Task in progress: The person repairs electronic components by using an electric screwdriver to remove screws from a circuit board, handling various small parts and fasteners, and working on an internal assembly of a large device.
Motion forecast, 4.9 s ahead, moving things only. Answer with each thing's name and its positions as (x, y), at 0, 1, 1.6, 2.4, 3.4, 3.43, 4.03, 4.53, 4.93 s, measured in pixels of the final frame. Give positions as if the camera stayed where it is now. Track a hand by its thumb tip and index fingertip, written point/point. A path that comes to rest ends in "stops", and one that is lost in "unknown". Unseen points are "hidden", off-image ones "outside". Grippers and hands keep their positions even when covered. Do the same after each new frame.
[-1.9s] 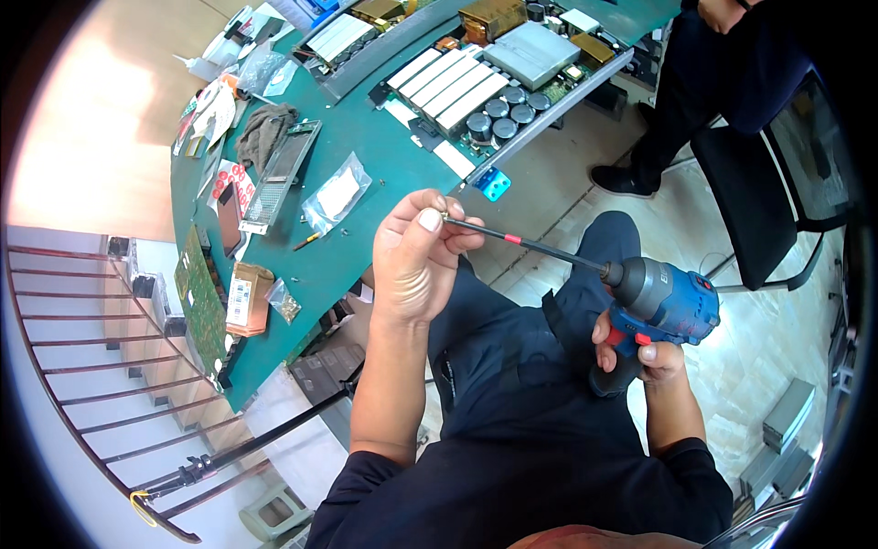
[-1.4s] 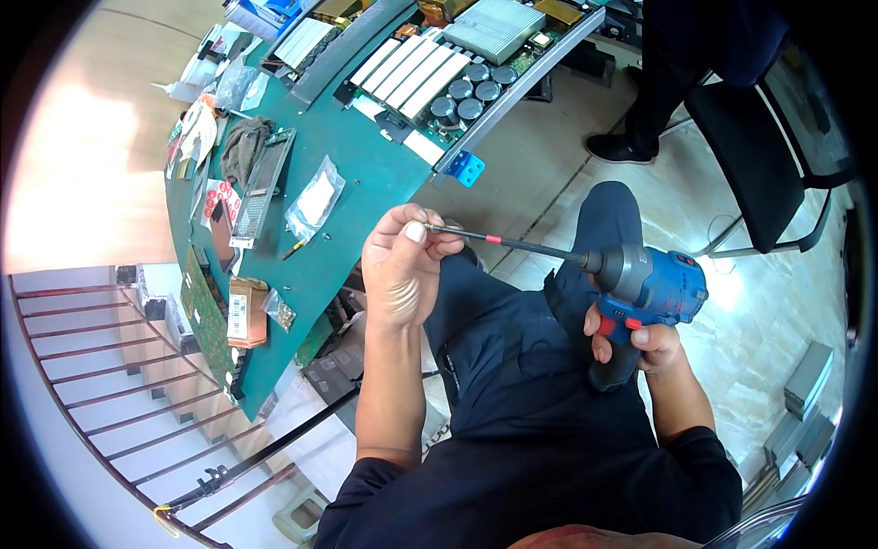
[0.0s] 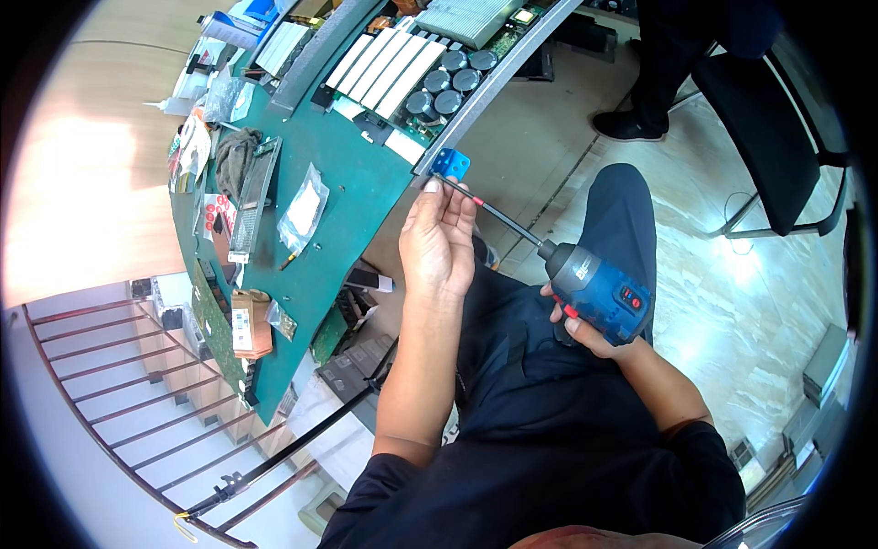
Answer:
blue cordless electric screwdriver: (595, 291) (593, 297) (591, 298) (582, 309) (595, 318) (596, 316) (612, 325) (594, 310) (598, 313)
right hand: (566, 321)/(555, 282) (563, 323)/(551, 280) (557, 323)/(550, 309) (554, 322)/(554, 270) (574, 304)/(573, 261) (576, 302)/(574, 260) (586, 306)/(581, 275) (575, 301)/(571, 261) (576, 306)/(571, 260)

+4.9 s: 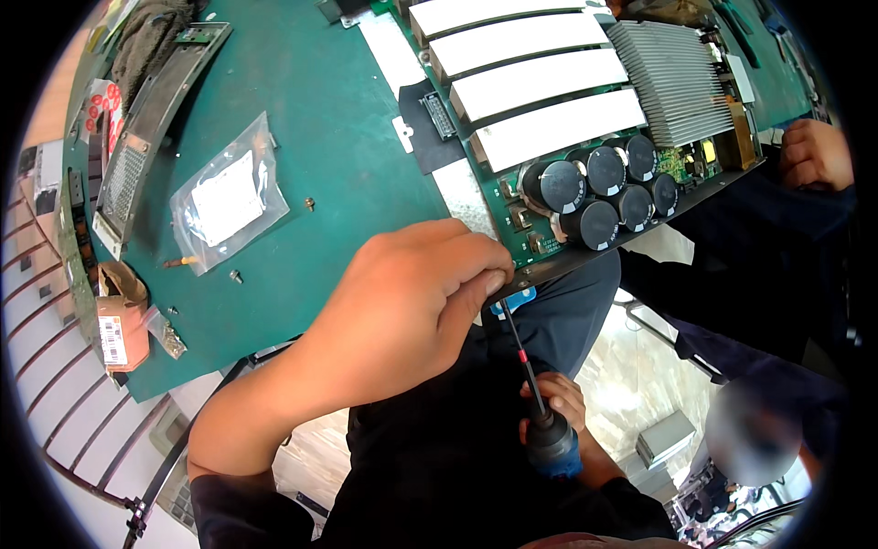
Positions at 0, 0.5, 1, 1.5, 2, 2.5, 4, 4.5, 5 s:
blue cordless electric screwdriver: (551, 445) (563, 426) (569, 419) (582, 448) (562, 453) (559, 453) (557, 448) (558, 443) (556, 427)
left hand: (484, 278)/(499, 275) (497, 268)/(496, 262) (492, 261)/(491, 244) (496, 268)/(499, 255) (481, 287)/(491, 282) (443, 267)/(451, 268) (482, 271)/(481, 264) (478, 278)/(488, 268) (485, 294)/(490, 271)
right hand: (523, 411)/(554, 396) (530, 405)/(540, 376) (561, 379)/(546, 365) (535, 434)/(547, 393) (543, 413)/(565, 397) (540, 412)/(566, 402) (524, 416)/(558, 396) (530, 413)/(556, 387) (546, 391)/(536, 376)

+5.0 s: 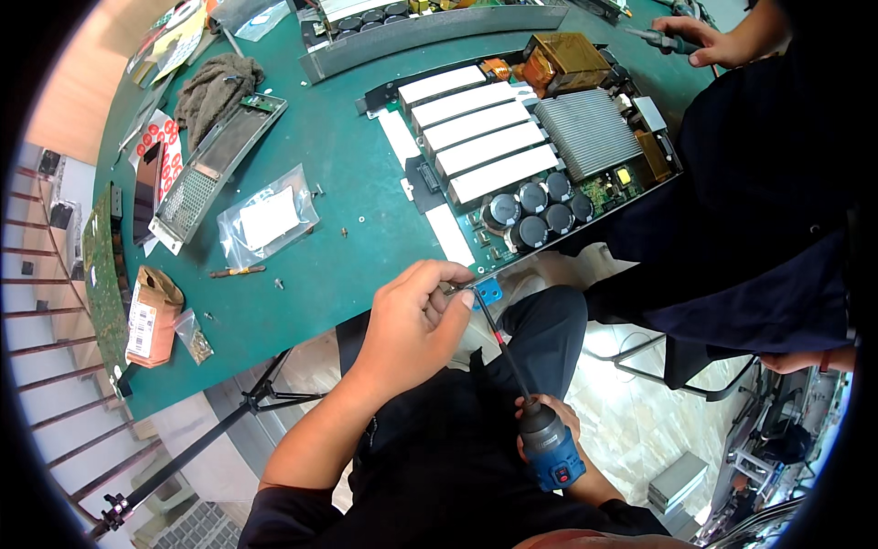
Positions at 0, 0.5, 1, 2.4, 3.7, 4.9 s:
left hand: (464, 295)/(466, 279) (465, 294)/(459, 281) (466, 293)/(462, 281) (359, 226)/(355, 217) (460, 282)/(463, 274) (454, 283)/(458, 278)
right hand: (533, 412)/(523, 404) (535, 421)/(525, 406) (517, 439)/(540, 398) (522, 437)/(531, 400) (525, 424)/(548, 400) (538, 424)/(527, 411)

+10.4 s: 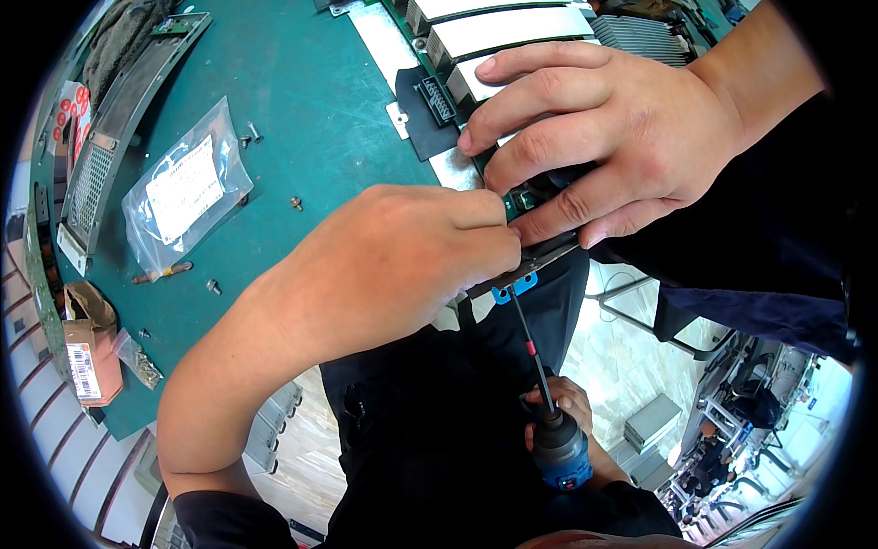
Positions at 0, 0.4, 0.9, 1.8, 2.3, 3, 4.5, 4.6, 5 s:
blue cordless electric screwdriver: (561, 450) (561, 450) (561, 449) (567, 442) (550, 428) (157, 84) (177, 55) stops
clear plastic bag with white label: (187, 188) (187, 188) (187, 188) (187, 188) (187, 188) (187, 188) (53, 310) (51, 314) (105, 320)
left hand: (475, 268)/(495, 262) (479, 272)/(497, 263) (475, 272)/(497, 264) (472, 248)/(488, 241) (133, 280)/(128, 265) (175, 313)/(165, 306) (37, 316)/(53, 299) (35, 321)/(51, 304) (67, 369)/(75, 333)
right hand: (556, 400)/(534, 394) (555, 399)/(532, 395) (557, 398)/(535, 394) (551, 404)/(541, 387) (527, 400)/(538, 379) (249, 11)/outside (156, 209)/(181, 196) (159, 212)/(182, 198) (182, 245)/(178, 248)

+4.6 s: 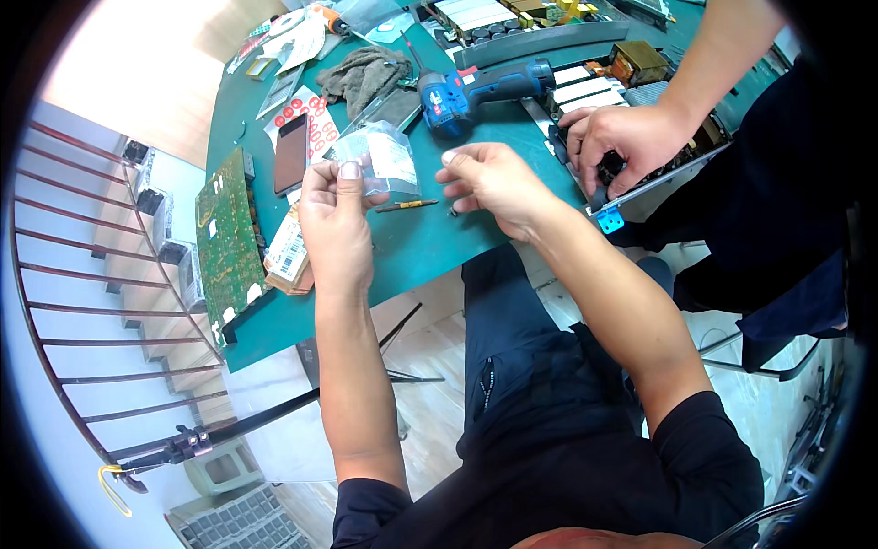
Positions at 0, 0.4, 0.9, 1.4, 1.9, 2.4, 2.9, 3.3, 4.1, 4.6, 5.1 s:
clear plastic bag with white label: (375, 159) (416, 174) (442, 155) (452, 164) (460, 166) (462, 159) (449, 164) (397, 157) (407, 159) stops
small metal screw: hidden hidden hidden hidden hidden hidden hidden hidden (509, 222) (524, 273) (535, 286)
left hand: (351, 159)/(355, 166) (366, 187)/(372, 184) (415, 178)/(422, 176) (426, 201)/(434, 183) (434, 193)/(435, 179) (427, 164)/(424, 149) (413, 138)/(406, 124) (361, 133)/(357, 121) (501, 217)/(489, 202) (524, 258)/(524, 244) (530, 274)/(529, 279)
right hand: (446, 157)/(440, 168) (472, 162)/(460, 170) (482, 145)/(476, 147) (487, 165)/(480, 164) (493, 168)/(487, 168) (496, 168)/(488, 170) (482, 182)/(471, 182) (514, 182)/(501, 175) (515, 233)/(521, 220) (530, 280)/(537, 268) (539, 292)/(547, 278)

